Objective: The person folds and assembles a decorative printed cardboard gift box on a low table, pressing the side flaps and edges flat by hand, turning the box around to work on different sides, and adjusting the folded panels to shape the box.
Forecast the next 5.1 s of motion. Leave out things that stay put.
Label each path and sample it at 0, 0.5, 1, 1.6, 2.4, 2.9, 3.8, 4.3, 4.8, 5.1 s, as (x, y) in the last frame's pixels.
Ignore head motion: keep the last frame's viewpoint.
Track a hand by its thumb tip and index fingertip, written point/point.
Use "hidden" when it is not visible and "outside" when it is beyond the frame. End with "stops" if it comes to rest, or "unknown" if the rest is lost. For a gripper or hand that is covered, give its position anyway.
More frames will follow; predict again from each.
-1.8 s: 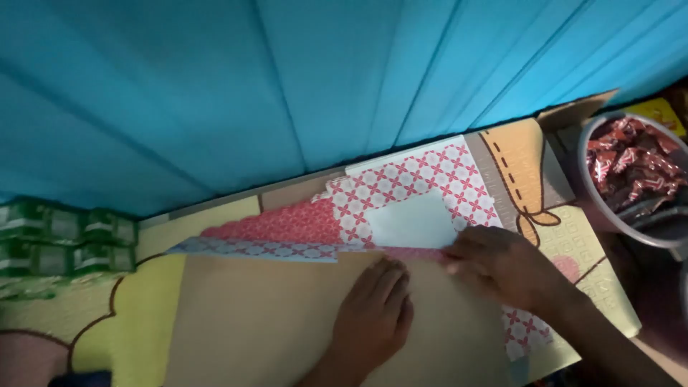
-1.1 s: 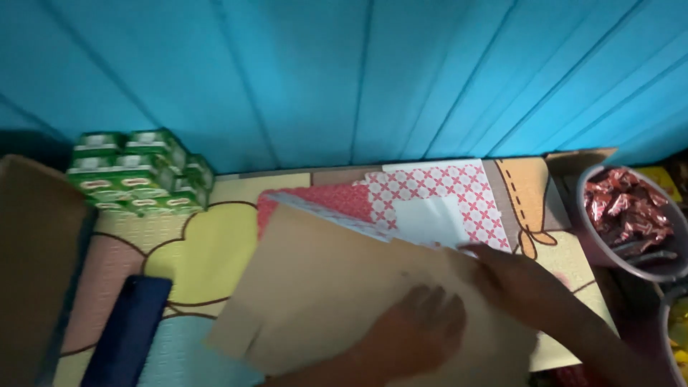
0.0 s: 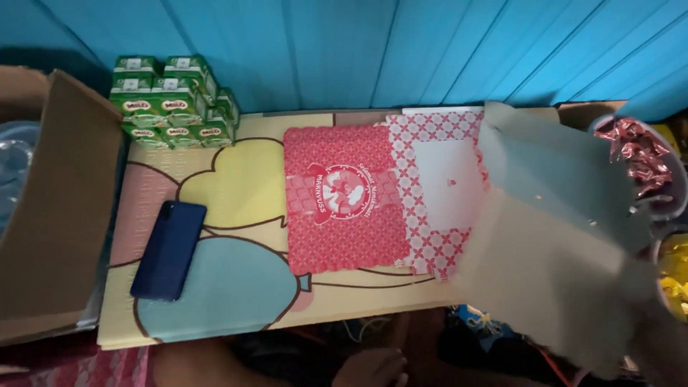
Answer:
pink patterned cardboard gift box blank with plain grey inside: hidden (506, 237) (471, 216) (457, 183) (452, 173) (455, 165) (453, 164) (448, 163) stops
left hand: (404, 371)/(401, 368) (380, 366)/(380, 346) (373, 365)/(371, 344) (371, 342)/(369, 322) (393, 251)/(383, 238) (384, 228)/(379, 222) (384, 215)/(381, 218) (382, 213)/(377, 219) stops

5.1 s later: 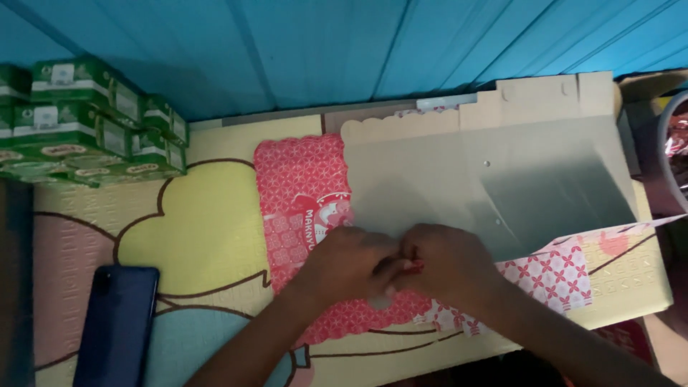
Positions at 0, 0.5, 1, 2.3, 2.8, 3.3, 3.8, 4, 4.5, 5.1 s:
right hand: (391, 279)/(413, 263) (393, 278)/(408, 264) (417, 285)/(434, 263) (453, 282)/(473, 260) (465, 278)/(483, 261) (473, 276)/(489, 258) (458, 280)/(467, 255) (451, 282)/(458, 257) (431, 285)/(437, 257) (405, 280)/(426, 264)

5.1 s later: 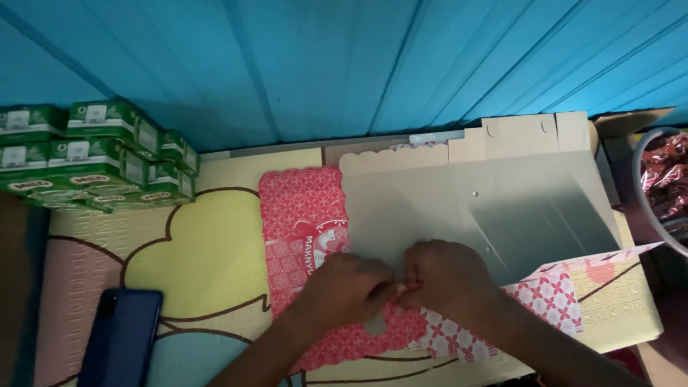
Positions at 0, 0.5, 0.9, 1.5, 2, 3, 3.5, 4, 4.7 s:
right hand: (401, 306)/(421, 289) (391, 310)/(404, 288) (392, 304)/(398, 282) (390, 314)/(413, 290) (412, 310)/(429, 286) (432, 304)/(454, 285) (459, 296)/(475, 284) (459, 307)/(478, 284) (456, 309)/(476, 288)

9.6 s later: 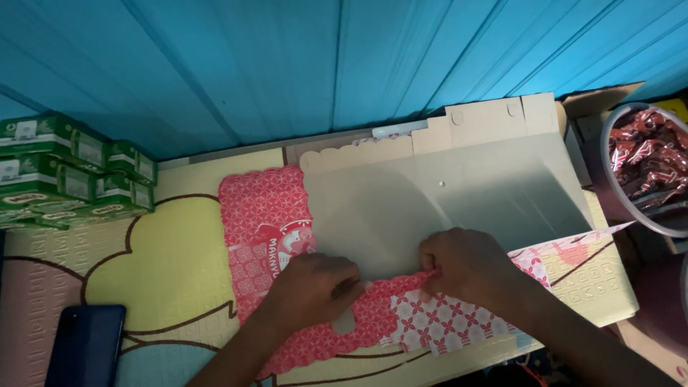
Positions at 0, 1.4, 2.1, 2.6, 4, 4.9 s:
right hand: (429, 302)/(438, 279) (432, 303)/(443, 282) (430, 300)/(443, 281) (413, 307)/(425, 284) (378, 305)/(394, 283) (377, 309)/(396, 287)

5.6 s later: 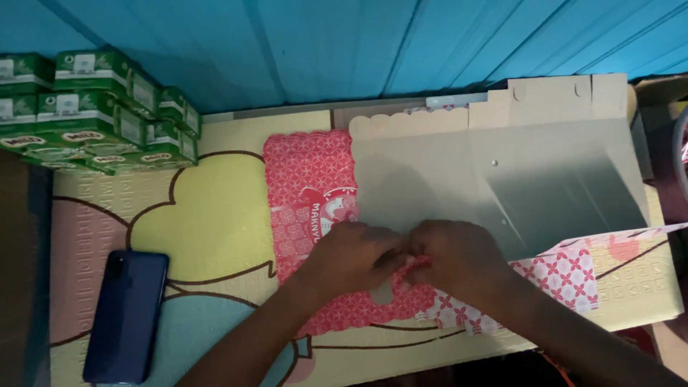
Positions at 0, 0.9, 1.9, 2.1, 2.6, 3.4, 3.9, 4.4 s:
right hand: (400, 281)/(420, 263) (402, 278)/(419, 259) (403, 283)/(414, 262) stops

